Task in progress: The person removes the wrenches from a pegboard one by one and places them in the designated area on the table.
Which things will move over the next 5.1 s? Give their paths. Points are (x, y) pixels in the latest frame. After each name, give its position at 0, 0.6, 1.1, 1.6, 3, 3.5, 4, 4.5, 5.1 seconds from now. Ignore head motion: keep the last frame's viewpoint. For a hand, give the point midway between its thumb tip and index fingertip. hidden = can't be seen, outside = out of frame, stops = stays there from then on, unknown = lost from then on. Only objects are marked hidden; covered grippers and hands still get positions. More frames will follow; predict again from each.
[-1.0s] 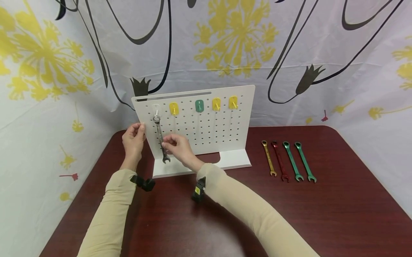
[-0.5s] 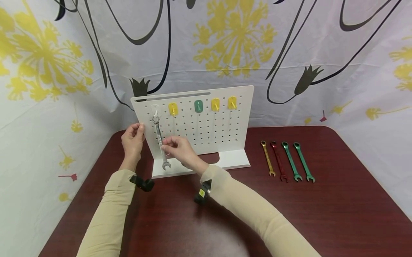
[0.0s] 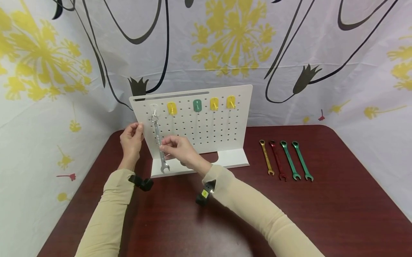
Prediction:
silver combination wrench: (159, 143) (158, 142) (165, 140) (183, 140) (238, 141) (268, 141) (294, 142) (308, 150) (313, 155)
right hand: (164, 147) (161, 145) (170, 145) (187, 145) (242, 145) (272, 143) (298, 145) (310, 152) (316, 157)

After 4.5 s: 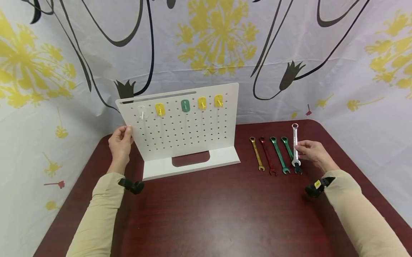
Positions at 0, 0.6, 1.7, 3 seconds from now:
silver combination wrench: (295, 144) (301, 149) (301, 153) (301, 153)
right hand: (298, 146) (304, 151) (305, 156) (307, 157)

